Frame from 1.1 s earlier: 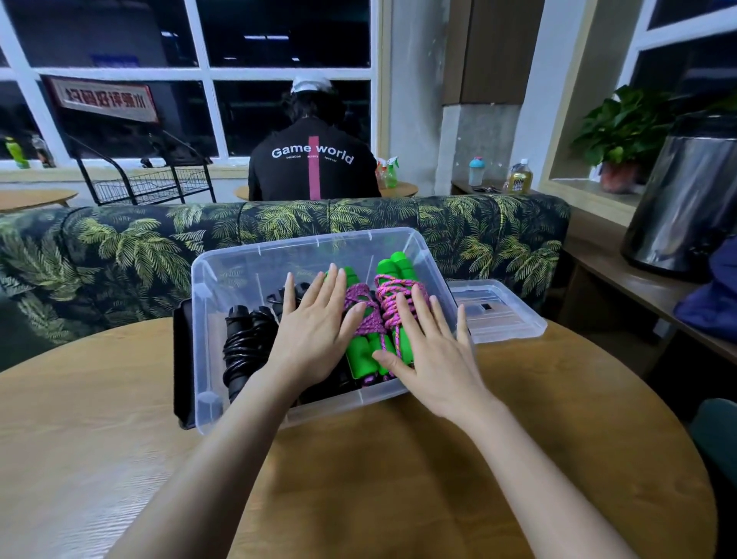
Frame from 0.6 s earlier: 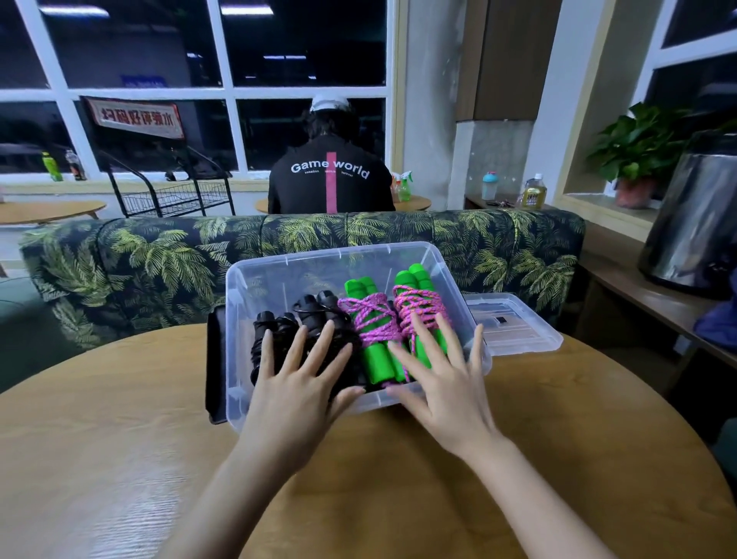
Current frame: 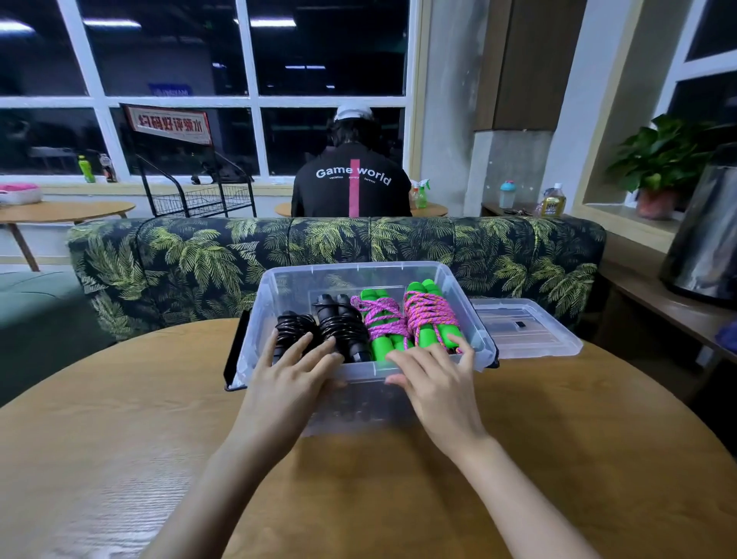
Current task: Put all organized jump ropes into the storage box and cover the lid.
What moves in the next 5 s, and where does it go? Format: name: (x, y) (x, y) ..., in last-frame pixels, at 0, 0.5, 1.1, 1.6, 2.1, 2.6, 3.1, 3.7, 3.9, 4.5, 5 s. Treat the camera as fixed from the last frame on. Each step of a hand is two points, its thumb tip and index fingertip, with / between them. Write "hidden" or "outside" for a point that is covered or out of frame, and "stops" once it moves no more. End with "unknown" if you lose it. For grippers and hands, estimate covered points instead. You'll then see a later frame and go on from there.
clear plastic storage box: (362, 343) (363, 357) (363, 357) (363, 357) (363, 357) (363, 357) (363, 357) (363, 357) (363, 357) (363, 357) (366, 381)
clear lid with black handle: (518, 326) (518, 326) (518, 326) (516, 325) (540, 359) (578, 357) (546, 214) (352, 273) (354, 290) (358, 310) (364, 342)
left hand: (318, 389)/(332, 361) (338, 389)/(336, 340) (415, 323)/(409, 295) (417, 321)/(409, 297) (416, 324)/(406, 301) (416, 335)/(402, 322) (395, 345)/(385, 309) (301, 318)/(300, 291) (308, 318)/(310, 303) (315, 335)/(312, 329) (312, 389)/(306, 362)
right hand: (387, 366)/(391, 354) (383, 405)/(385, 343) (498, 373)/(500, 342) (464, 372)/(463, 354) (493, 435)/(516, 416) (612, 415)/(590, 383) (590, 283)/(605, 264) (457, 272)/(465, 254) (465, 291)/(458, 301) (406, 345)/(419, 328) (419, 398)/(435, 356)

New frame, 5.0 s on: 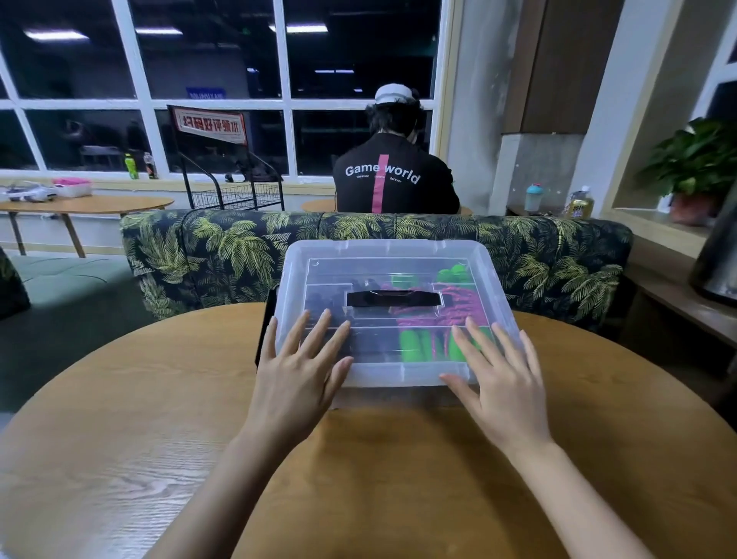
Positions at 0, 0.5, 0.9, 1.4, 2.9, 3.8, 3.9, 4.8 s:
clear lid with black handle: (394, 308) (396, 310) (396, 310) (395, 310) (395, 311) (398, 323) (397, 323) (396, 312)
left hand: (345, 352)/(339, 332) (342, 358)/(342, 341) (342, 360)/(343, 339) (343, 357)/(340, 320) (324, 348)/(307, 311) (320, 371)/(312, 334) (319, 369)/(311, 334) (308, 346)/(312, 329)
right hand: (441, 365)/(456, 333) (493, 344)/(521, 308) (503, 345)/(545, 310) (481, 354)/(484, 320) (469, 355)/(490, 313) (478, 374)/(488, 337) (479, 373)/(488, 339) (475, 358)/(474, 332)

